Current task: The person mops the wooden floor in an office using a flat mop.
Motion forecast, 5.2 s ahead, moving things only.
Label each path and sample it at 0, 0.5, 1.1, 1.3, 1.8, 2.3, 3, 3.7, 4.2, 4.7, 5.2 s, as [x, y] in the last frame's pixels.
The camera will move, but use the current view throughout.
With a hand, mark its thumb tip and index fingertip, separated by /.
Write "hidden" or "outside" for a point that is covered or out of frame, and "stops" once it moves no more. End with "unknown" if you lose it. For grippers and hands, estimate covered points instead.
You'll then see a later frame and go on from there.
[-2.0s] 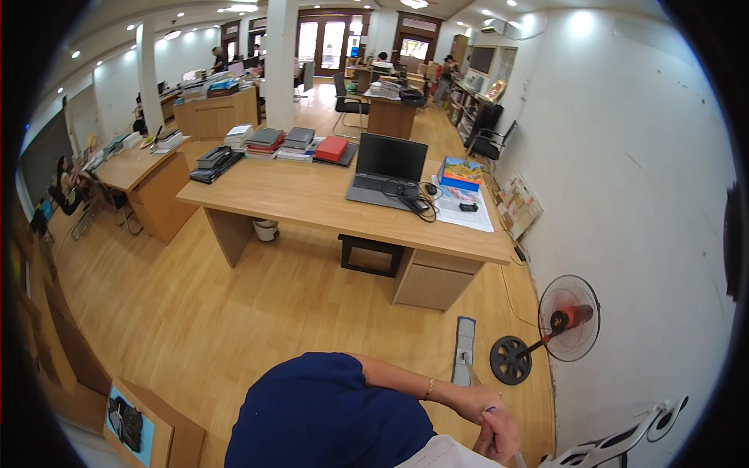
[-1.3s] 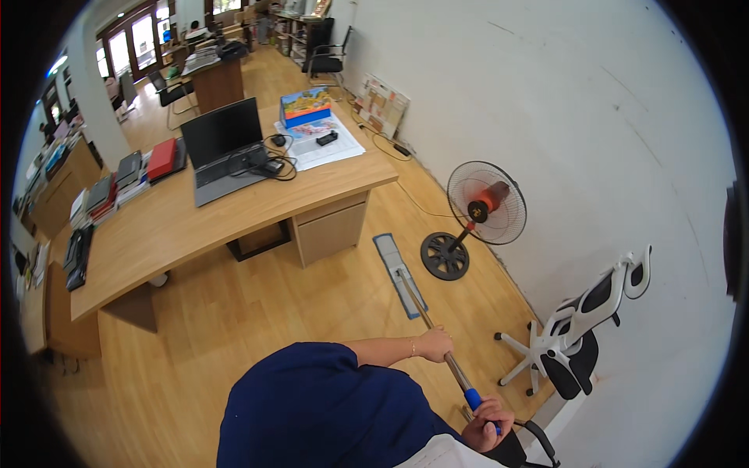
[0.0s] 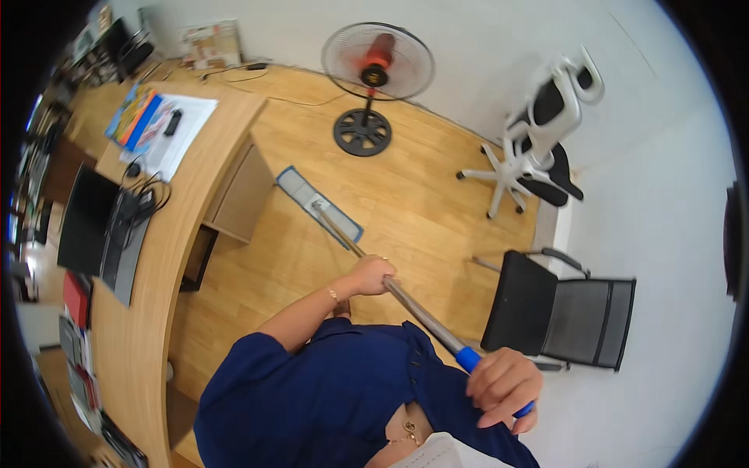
flat mop with metal handle and blue grip: [318, 208] [428, 266] [525, 337] [509, 339] [370, 331] [360, 340] [526, 352] [450, 385] [356, 391] [462, 440] [516, 441]
left hand: [399, 286]/[383, 281] [450, 329]/[435, 328] [500, 388]/[497, 381] [487, 390]/[487, 387] [414, 375]/[407, 374] [396, 362]/[382, 364] [490, 394]/[486, 388] [436, 430]/[427, 420] [369, 395]/[356, 394] [439, 444]/[430, 439] [470, 443]/[467, 436]
right hand: [522, 416]/[490, 413] [538, 455]/[522, 457] outside outside outside outside outside outside outside outside outside

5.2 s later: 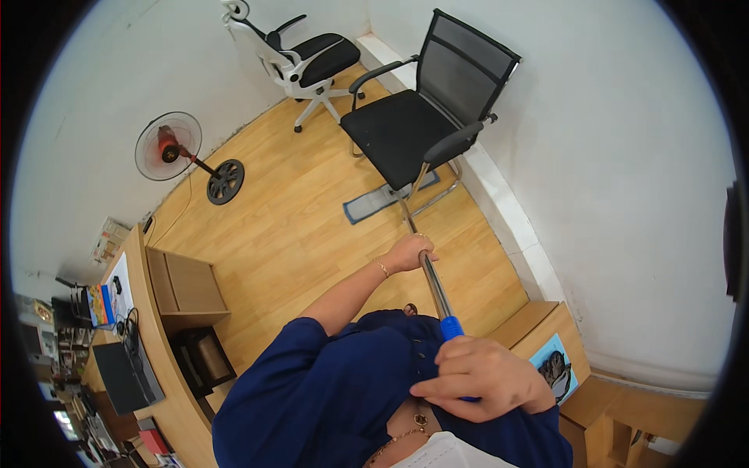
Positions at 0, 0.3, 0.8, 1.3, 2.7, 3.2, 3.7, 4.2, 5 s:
flat mop with metal handle and blue grip: [396, 194] [352, 220] [234, 329] [190, 370] [323, 299] [234, 386] [230, 388] [385, 323] [472, 327]
left hand: [436, 259]/[422, 256] [432, 276]/[419, 276] [359, 337]/[352, 339] [270, 356]/[269, 358] [453, 334]/[451, 333] [339, 362]/[336, 362] [323, 369]/[318, 372] [472, 344]/[465, 343] outside
right hand: [437, 396]/[421, 391] [445, 426]/[444, 421] outside [276, 437]/[287, 432] [572, 465]/[575, 450] [413, 452]/[426, 435] outside/[388, 467] outside [376, 367]/[388, 358]

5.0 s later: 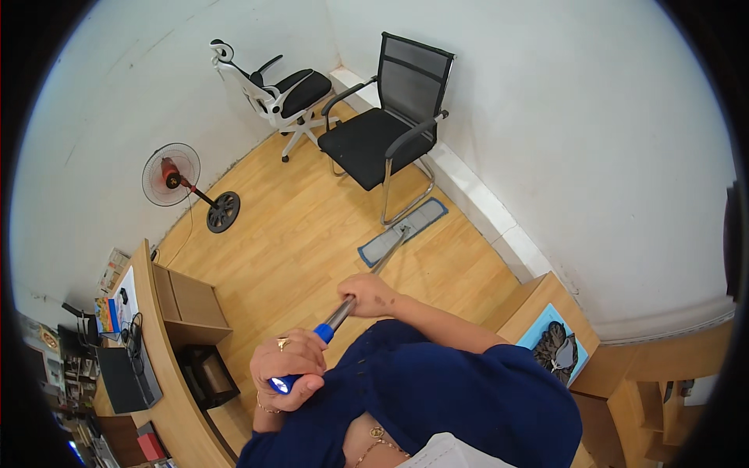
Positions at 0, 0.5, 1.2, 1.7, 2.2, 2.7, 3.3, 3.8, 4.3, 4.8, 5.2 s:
flat mop with metal handle and blue grip: [404, 232] [372, 293] [394, 244] [411, 224] [392, 314] [406, 259] [437, 266] [449, 337] [468, 296] [470, 293] [452, 310]
left hand: [333, 388]/[326, 378] outside [303, 426]/[302, 420] [318, 393]/[323, 387] outside [283, 440]/[286, 435] [341, 456]/[349, 448] outside [307, 453]/[312, 444] [238, 440]/[250, 433] [190, 457]/[207, 446]
right hand: [341, 309]/[352, 299] [328, 347]/[340, 346] [358, 306]/[363, 304] [367, 287]/[371, 287] [328, 376]/[330, 370] [360, 313]/[362, 313] [390, 310]/[395, 313] [379, 359]/[388, 361] [396, 312]/[409, 314] [377, 326]/[380, 324] [357, 346]/[360, 342]

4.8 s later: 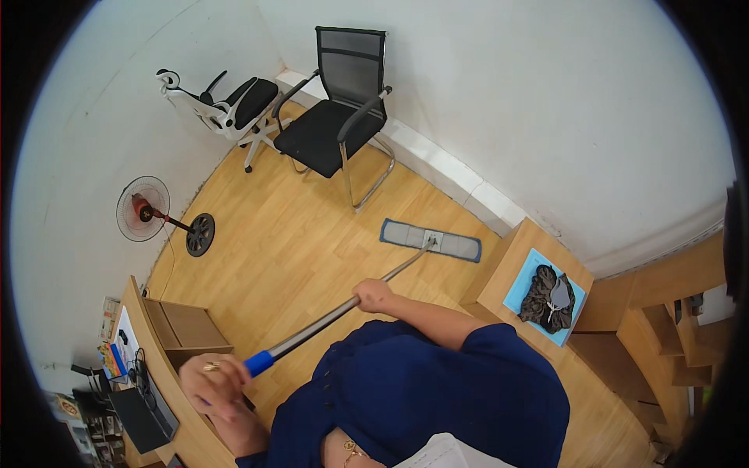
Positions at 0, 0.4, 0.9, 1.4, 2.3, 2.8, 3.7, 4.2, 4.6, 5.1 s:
flat mop with metal handle and blue grip: [432, 241] [416, 260] [450, 213] [429, 225] [414, 186] [374, 249] [415, 282] [461, 261] [455, 249] [409, 280]
left hand: [224, 421]/[233, 411] [184, 446]/[200, 434] [302, 347]/[310, 354] [248, 390]/[254, 391] [306, 323]/[306, 334] [250, 450]/[254, 450] outside outside/[373, 454] [420, 388]/[420, 381] unknown
right hand: [358, 301]/[361, 299] [342, 323]/[345, 319] [400, 262]/[403, 263] [371, 286]/[372, 285] [376, 244]/[380, 244] [341, 315]/[345, 313] [369, 362]/[372, 357] [409, 300]/[412, 299] [425, 265]/[429, 264] [493, 266]/[501, 264]

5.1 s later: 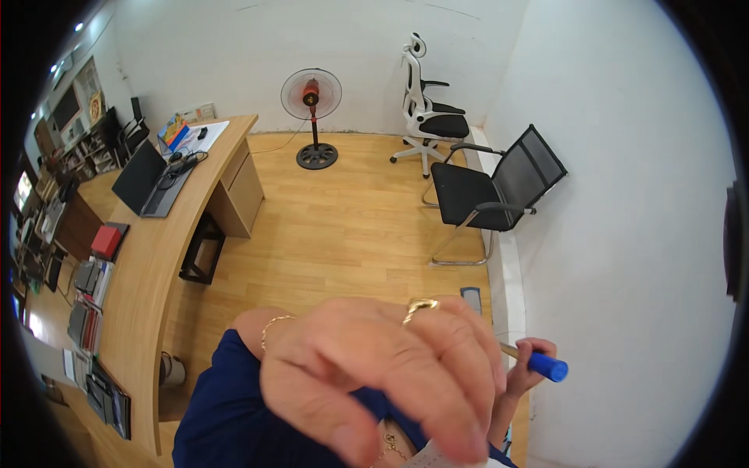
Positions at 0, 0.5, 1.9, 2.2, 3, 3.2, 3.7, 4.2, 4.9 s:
flat mop with metal handle and blue grip: [472, 304] [479, 331] [466, 317] [464, 365] [463, 334] [462, 332] [458, 329] [447, 330] [363, 297]
left hand: [363, 458]/[467, 452] outside outside [379, 386]/[359, 125] unknown
right hand: [522, 341]/[526, 345] [568, 351]/[572, 352] [540, 335]/[543, 336] [541, 335]/[544, 338] [532, 327]/[535, 329] [529, 325]/[532, 329] [522, 325]/[524, 327] [512, 318]/[518, 321] [453, 360]/[461, 337]

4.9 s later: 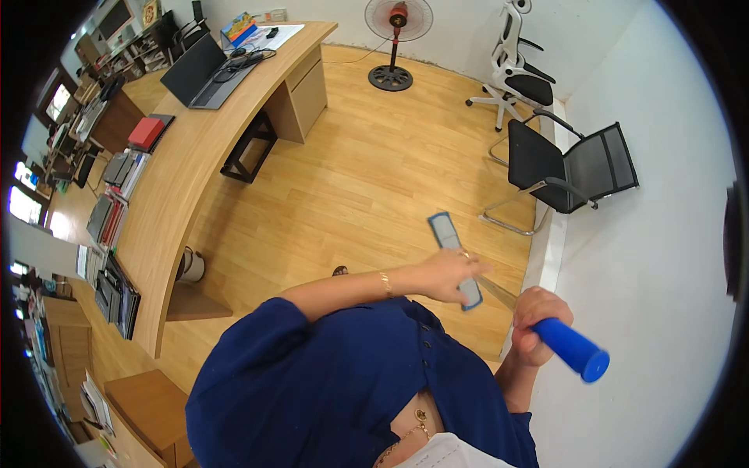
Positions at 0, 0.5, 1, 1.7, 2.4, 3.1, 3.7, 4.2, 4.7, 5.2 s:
flat mop with metal handle and blue grip: [448, 240] [413, 238] [370, 222] [298, 209] [293, 206] [252, 241] [250, 238] [229, 225] [214, 205] [210, 208]
left hand: [469, 295]/[486, 272] [474, 327]/[466, 318] [444, 302]/[437, 300] [395, 263]/[390, 262] [386, 256]/[380, 254] [364, 263]/[363, 262] [373, 251]/[369, 250] [338, 244]/[338, 242] [294, 223]/[293, 217] [306, 234]/[303, 224]
right hand: [528, 342]/[534, 316] [560, 455]/[578, 443] [547, 427]/[569, 414] [506, 347]/[519, 323] [491, 327]/[489, 317] [482, 315]/[473, 317] [476, 281]/[470, 267] [413, 274]/[407, 259] [320, 237]/[315, 239] [326, 244]/[320, 244]

